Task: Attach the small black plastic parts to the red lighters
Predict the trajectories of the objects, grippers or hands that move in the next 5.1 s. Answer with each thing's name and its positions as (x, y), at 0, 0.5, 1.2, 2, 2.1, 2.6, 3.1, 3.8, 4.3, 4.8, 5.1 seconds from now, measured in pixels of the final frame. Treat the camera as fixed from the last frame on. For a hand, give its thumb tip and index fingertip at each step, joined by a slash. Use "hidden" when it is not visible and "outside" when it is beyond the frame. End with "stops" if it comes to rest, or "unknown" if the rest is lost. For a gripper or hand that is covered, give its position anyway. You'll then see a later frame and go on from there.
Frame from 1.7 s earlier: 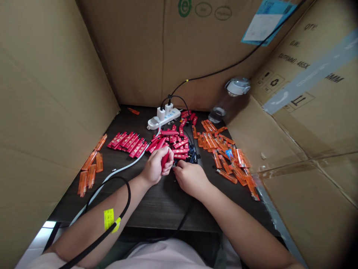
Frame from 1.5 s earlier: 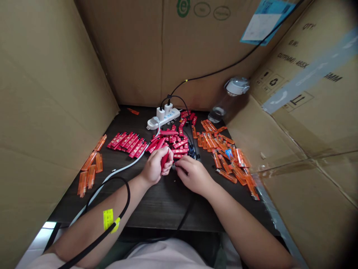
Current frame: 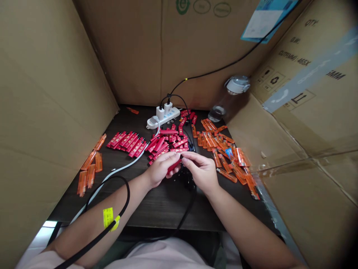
red lighter: (174, 166) (173, 165) (142, 138) hidden hidden hidden hidden hidden hidden hidden hidden
red lighter: hidden hidden (166, 167) hidden hidden hidden (167, 157) (173, 165) (173, 165) (174, 163) (174, 154)
small black plastic part: hidden hidden hidden hidden hidden hidden hidden hidden hidden (181, 158) (192, 148)
left hand: (181, 152)/(184, 160) (180, 152)/(182, 158) (147, 137)/(146, 137) (170, 159)/(165, 162) (171, 162)/(165, 165) (168, 166)/(165, 165) (167, 160)/(166, 161) (175, 166)/(170, 165) (173, 166)/(170, 167) (177, 163)/(177, 161) (175, 154)/(179, 149)
right hand: (183, 159)/(181, 155) (180, 160)/(177, 158) (191, 151)/(190, 148) (187, 154)/(186, 152) (187, 154)/(185, 153) (186, 155)/(184, 153) (187, 154)/(185, 153) (182, 162)/(180, 162) (184, 159)/(180, 159) (183, 157)/(182, 159) (196, 148)/(194, 147)

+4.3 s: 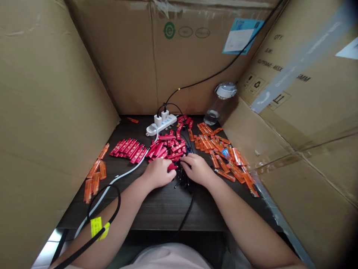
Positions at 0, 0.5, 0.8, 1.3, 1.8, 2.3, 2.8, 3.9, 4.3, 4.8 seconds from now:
red lighter: (172, 167) (173, 165) (172, 157) (173, 159) (174, 160) (174, 159) (175, 160) (180, 161) stops
small black plastic part: hidden (179, 160) (188, 150) (182, 156) (181, 155) (181, 156) (182, 156) (183, 159) stops
left hand: (172, 169)/(170, 170) (176, 166)/(176, 164) (173, 157)/(177, 152) (177, 160)/(177, 154) (178, 161)/(180, 156) (178, 162)/(181, 155) (181, 163)/(182, 156) (180, 165)/(185, 158) stops
right hand: (182, 162)/(179, 162) (180, 159)/(180, 162) (191, 150)/(190, 149) (185, 156)/(185, 156) (183, 159)/(180, 159) (183, 159)/(181, 161) (184, 160)/(180, 161) (186, 165)/(184, 166) stops

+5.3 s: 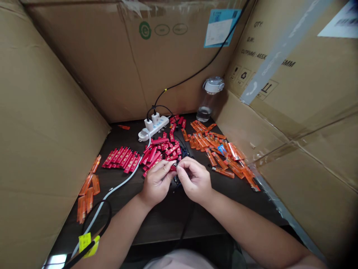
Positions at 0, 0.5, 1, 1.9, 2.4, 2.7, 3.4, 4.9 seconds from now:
red lighter: (172, 168) (172, 168) (173, 169) (173, 169) (173, 170) (170, 166) (152, 159) (167, 166)
left hand: (175, 172)/(180, 163) (174, 172)/(179, 163) (175, 172)/(181, 164) (174, 173)/(181, 165) (175, 173)/(182, 165) (173, 169)/(175, 161) (157, 156)/(156, 152) (173, 166)/(173, 160)
right hand: (179, 169)/(179, 173) (179, 168)/(178, 174) (179, 169)/(179, 174) (177, 167)/(178, 175) (177, 168)/(180, 173) (182, 162)/(182, 167) (167, 183)/(172, 181) (179, 159)/(179, 153)

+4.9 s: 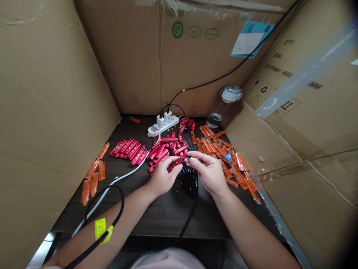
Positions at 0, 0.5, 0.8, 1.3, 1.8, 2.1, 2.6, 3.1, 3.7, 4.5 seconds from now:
red lighter: (175, 164) (177, 163) (178, 164) (178, 164) (170, 159) (163, 158) (161, 160) (163, 161) (163, 162) (171, 171)
left hand: (181, 165)/(182, 159) (180, 166)/(183, 159) (181, 167)/(184, 159) (182, 167)/(185, 159) (179, 160)/(179, 158) (172, 153)/(172, 160) (165, 150)/(164, 160) (165, 150)/(166, 163) (165, 150)/(168, 163) (176, 156)/(181, 173)
right hand: (190, 159)/(190, 154) (186, 163)/(186, 160) (186, 163)/(186, 161) (186, 164)/(185, 162) (193, 158)/(191, 154) (191, 161)/(191, 164) (199, 169)/(204, 175) (199, 194)/(195, 193) (195, 192)/(194, 194) (196, 161)/(193, 158)

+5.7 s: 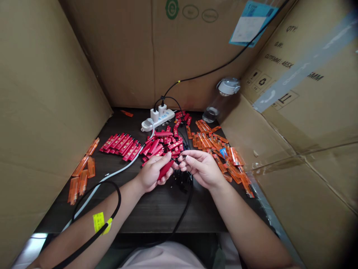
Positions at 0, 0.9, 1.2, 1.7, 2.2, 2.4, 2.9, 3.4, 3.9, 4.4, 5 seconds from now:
red lighter: (166, 169) (169, 169) (168, 169) (167, 168) (166, 170) (164, 170) (127, 139) (107, 139) (103, 138) stops
red lighter: hidden hidden hidden hidden hidden hidden hidden hidden hidden (151, 135) (151, 146)
small black plastic part: (182, 157) (176, 159) (175, 160) (174, 161) (173, 161) (173, 160) hidden hidden hidden hidden hidden
left hand: (172, 152)/(176, 167) (174, 154)/(177, 170) (174, 155)/(172, 171) (174, 155)/(171, 171) (173, 155)/(172, 170) (170, 153)/(173, 169) (137, 142)/(135, 143) (139, 140)/(136, 133) (151, 150)/(152, 148) (153, 143)/(151, 137) (159, 149)/(158, 145)
right hand: (186, 158)/(183, 153) (177, 163)/(176, 159) (175, 164)/(174, 160) (174, 165)/(173, 163) (175, 167)/(173, 165) (177, 167)/(177, 159) (186, 154)/(184, 150) (189, 152)/(188, 149) (183, 154)/(182, 152) (185, 155)/(183, 154) (171, 173)/(172, 171)

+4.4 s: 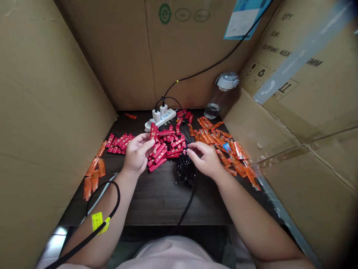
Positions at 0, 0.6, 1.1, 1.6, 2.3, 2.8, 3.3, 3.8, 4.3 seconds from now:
red lighter: (153, 134) (153, 144) (155, 147) (167, 157) (170, 157) (174, 156) (175, 157) stops
small black plastic part: hidden hidden (174, 162) (178, 153) (181, 151) (181, 152) (179, 153) (180, 154) (181, 156)
left hand: (156, 141)/(153, 136) (161, 146)/(160, 143) (158, 140)/(161, 144) (180, 157)/(178, 154) (177, 160)/(177, 148) (177, 159)/(179, 151) (178, 159)/(181, 151) (178, 160)/(181, 152) (178, 162)/(184, 153)
right hand: (187, 151)/(185, 150) (175, 170)/(176, 168) (177, 166)/(174, 162) (179, 156)/(179, 154) (183, 151)/(182, 150) (183, 150)/(185, 150) (182, 155)/(179, 156) (183, 157)/(180, 157) (184, 160)/(181, 162)

